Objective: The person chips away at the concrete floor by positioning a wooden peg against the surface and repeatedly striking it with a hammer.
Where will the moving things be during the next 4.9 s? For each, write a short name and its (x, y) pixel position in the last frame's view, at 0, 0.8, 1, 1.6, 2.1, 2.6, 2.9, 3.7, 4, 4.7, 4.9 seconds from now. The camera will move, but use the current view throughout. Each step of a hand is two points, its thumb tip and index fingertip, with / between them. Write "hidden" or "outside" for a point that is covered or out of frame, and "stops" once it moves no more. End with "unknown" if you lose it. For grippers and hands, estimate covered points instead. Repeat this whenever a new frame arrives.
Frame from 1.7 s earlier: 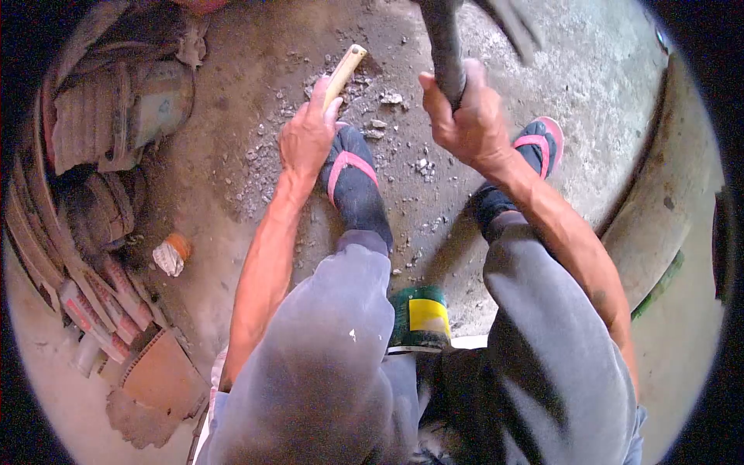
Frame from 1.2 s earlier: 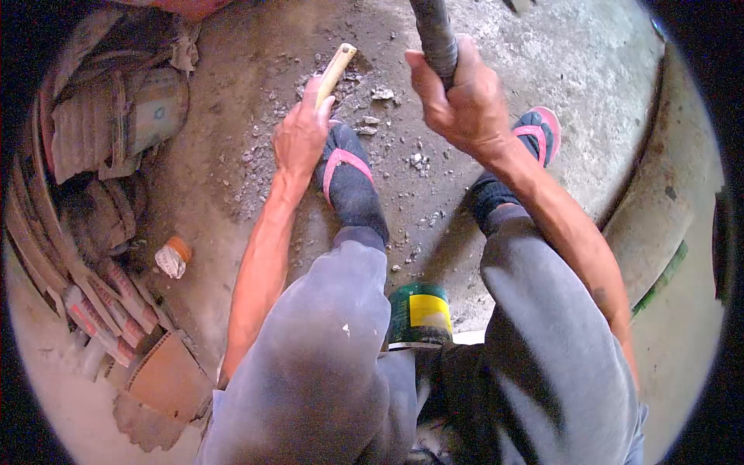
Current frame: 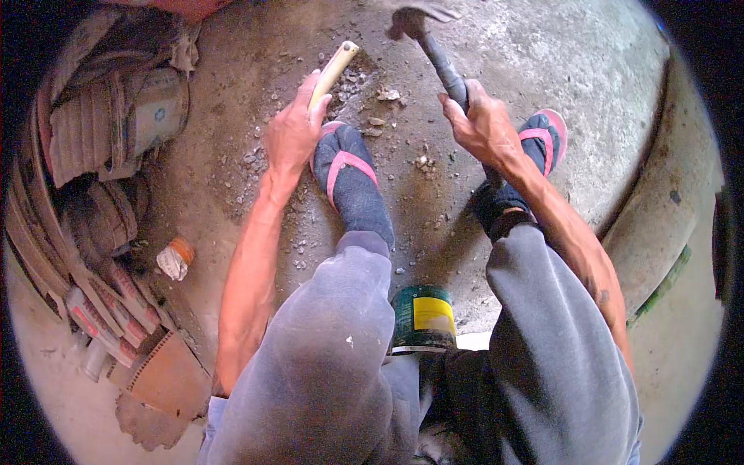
wooden peg: (330, 74) (332, 84) (328, 76) (318, 77) (334, 81) (335, 77) (300, 116) (322, 84) (339, 88) stops
claw hammer: (453, 85) (413, 82) (437, 83) (455, 90) (457, 91) (458, 92) (458, 90) (458, 89) (446, 77) (438, 62) (433, 87)
left hand: (326, 98)/(314, 73) (333, 107)/(321, 84) (329, 90)/(320, 66) (314, 96)/(307, 80) (333, 99)/(324, 81) (332, 97)/(325, 78) (297, 132)/(288, 117) (318, 104)/(317, 92) (338, 104)/(331, 89) stops
right hand: (443, 100)/(463, 98) (409, 94)/(427, 86) (433, 97)/(448, 90) (449, 105)/(464, 102) (448, 103)/(463, 105) (449, 103)/(465, 103) (449, 102)/(464, 101) (450, 101)/(466, 103) (436, 94)/(458, 94) (419, 73)/(441, 70) (428, 100)/(441, 94)

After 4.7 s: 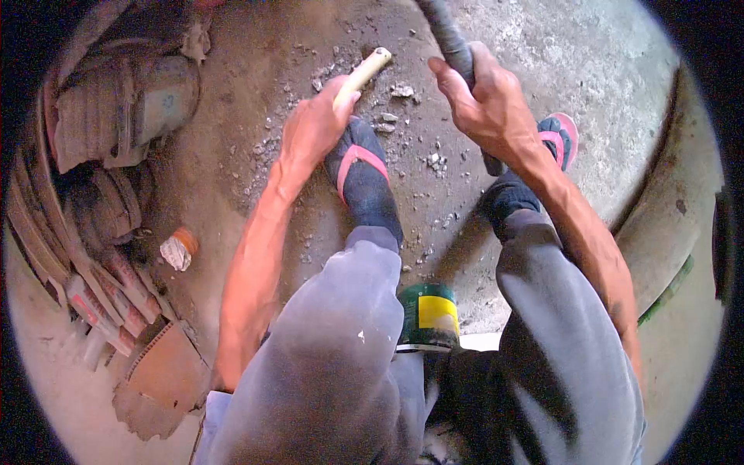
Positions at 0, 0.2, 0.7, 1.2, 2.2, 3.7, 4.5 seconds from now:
wooden peg: (358, 79) (359, 79) (345, 62) (358, 73) (291, 112) (335, 79) (309, 113)
claw hammer: (459, 60) (451, 86) (473, 104) (460, 67) (473, 105) (473, 100) (473, 99)
left hand: (356, 98)/(347, 82) (355, 94)/(347, 77) (347, 73)/(335, 60) (354, 88)/(345, 76) (285, 124)/(280, 113) (325, 105)/(319, 107) (299, 138)/(299, 143)
right hand: (440, 71)/(461, 69) (445, 99)/(458, 93) (465, 114)/(480, 118) (438, 79)/(456, 76) (458, 110)/(472, 123) stops

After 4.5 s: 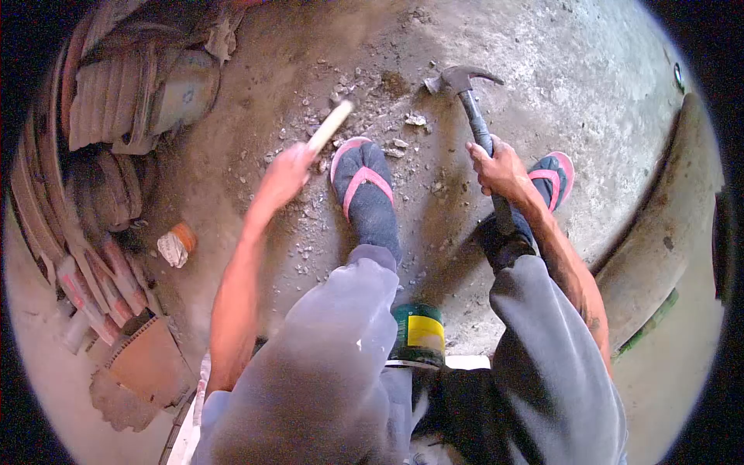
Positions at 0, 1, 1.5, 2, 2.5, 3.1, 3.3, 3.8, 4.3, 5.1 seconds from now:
wooden peg: (325, 131) (353, 107) (338, 112) (343, 112) (360, 105) (379, 97) (363, 111) (366, 111) (365, 110) (299, 108)
left hand: (313, 155)/(311, 158) (341, 131)/(339, 136) (328, 138)/(323, 147) (336, 135)/(325, 122) (339, 120)/(330, 103) (371, 124)/(364, 102) (346, 132)/(342, 119) (347, 135)/(354, 113) (344, 131)/(352, 114) (315, 112)/(311, 93)

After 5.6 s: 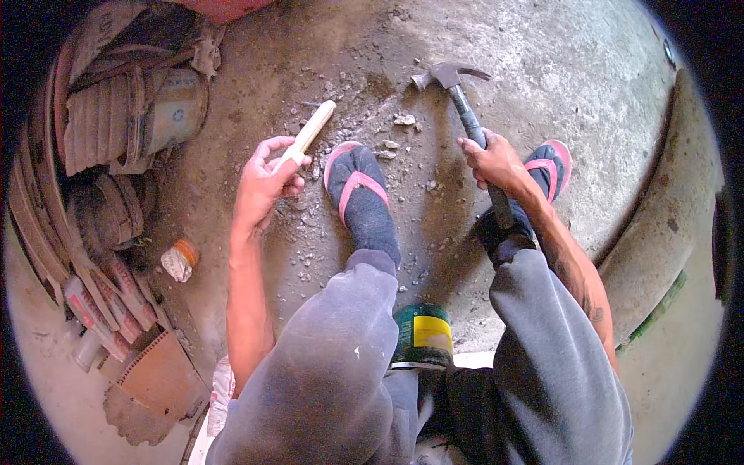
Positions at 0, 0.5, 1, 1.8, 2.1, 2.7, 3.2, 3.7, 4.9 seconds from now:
wooden peg: (303, 138) (350, 102) (346, 95) (348, 94) (349, 94) (352, 97) (337, 96) (344, 109) (351, 107)
claw hammer: (474, 130) (475, 132) (489, 95) (458, 78) (449, 97) (463, 86) (480, 123) (438, 110) (439, 117)
left hand: (295, 155)/(292, 140) (333, 109)/(338, 110) (331, 102)/(331, 111) (338, 96)/(324, 117) (336, 97)/(327, 109) (337, 98)/(324, 115) (317, 107)/(317, 120) (327, 124)/(328, 124) (340, 118)/(336, 116)
right hand: (458, 139)/(470, 151) (459, 140)/(471, 152) (473, 104)/(491, 119) (442, 86)/(462, 97) (436, 103)/(454, 110) (449, 96)/(468, 100) (469, 130)/(487, 142) (426, 124)/(448, 117) (429, 129)/(447, 122)

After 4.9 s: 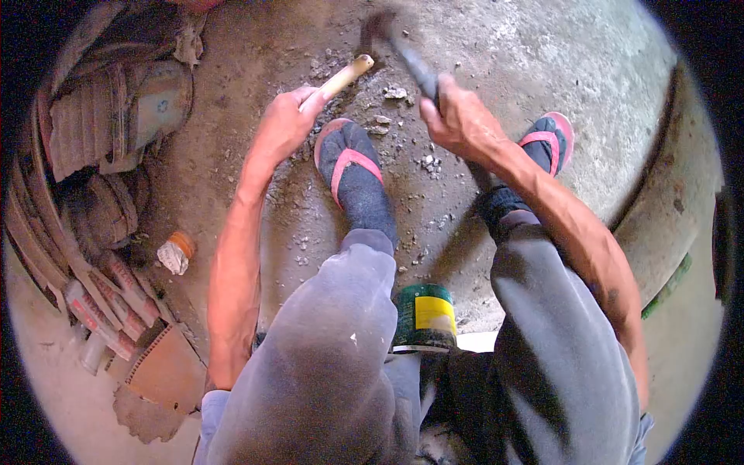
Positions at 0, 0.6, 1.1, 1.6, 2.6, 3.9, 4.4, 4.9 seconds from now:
wooden peg: (336, 84) (332, 91) (330, 96) (329, 101) (333, 98) (337, 90) (326, 79) (338, 85)
claw hammer: (430, 88) (442, 73) (428, 77) (446, 54) (426, 98) (430, 75) (445, 81) (453, 59)
left hand: (325, 95)/(321, 93) (317, 106)/(320, 108) (316, 110)/(319, 109) (311, 117)/(315, 118) (321, 112)/(324, 112) (325, 106)/(327, 108) (315, 92)/(312, 104) (327, 100)/(329, 103)
right hand: (420, 100)/(439, 94) (427, 90)/(449, 85) (417, 92)/(437, 86) (417, 67)/(443, 64) (422, 116)/(440, 106) (420, 91)/(444, 79) (438, 96)/(456, 93) (429, 83)/(451, 71)

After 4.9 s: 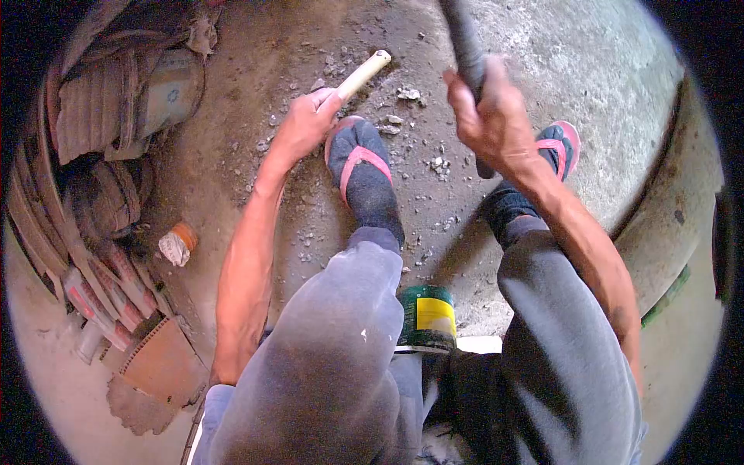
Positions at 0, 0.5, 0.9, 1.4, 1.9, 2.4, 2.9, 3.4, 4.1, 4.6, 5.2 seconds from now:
claw hammer: (471, 64) (449, 92) (475, 63) (453, 82) (456, 90) (462, 88) (474, 101) (471, 49) (476, 56) (469, 65) (467, 103)
left hand: (342, 97)/(343, 100) (346, 90)/(343, 98) (336, 91)/(339, 103) (343, 97)/(344, 112) (347, 99)/(342, 118) (350, 89)/(338, 105) (326, 88)/(337, 98) (344, 93)/(339, 104) (352, 90)/(344, 98) (352, 87)/(346, 92) (341, 89)/(335, 95)
right hand: (446, 85)/(468, 75) (441, 107)/(457, 98) (458, 78)/(481, 81) (446, 94)/(467, 93) (450, 106)/(468, 102) (457, 101)/(474, 102) (463, 111)/(480, 126) (445, 66)/(469, 62) (461, 69)/(478, 73) (458, 76)/(474, 78) (458, 113)/(477, 118)

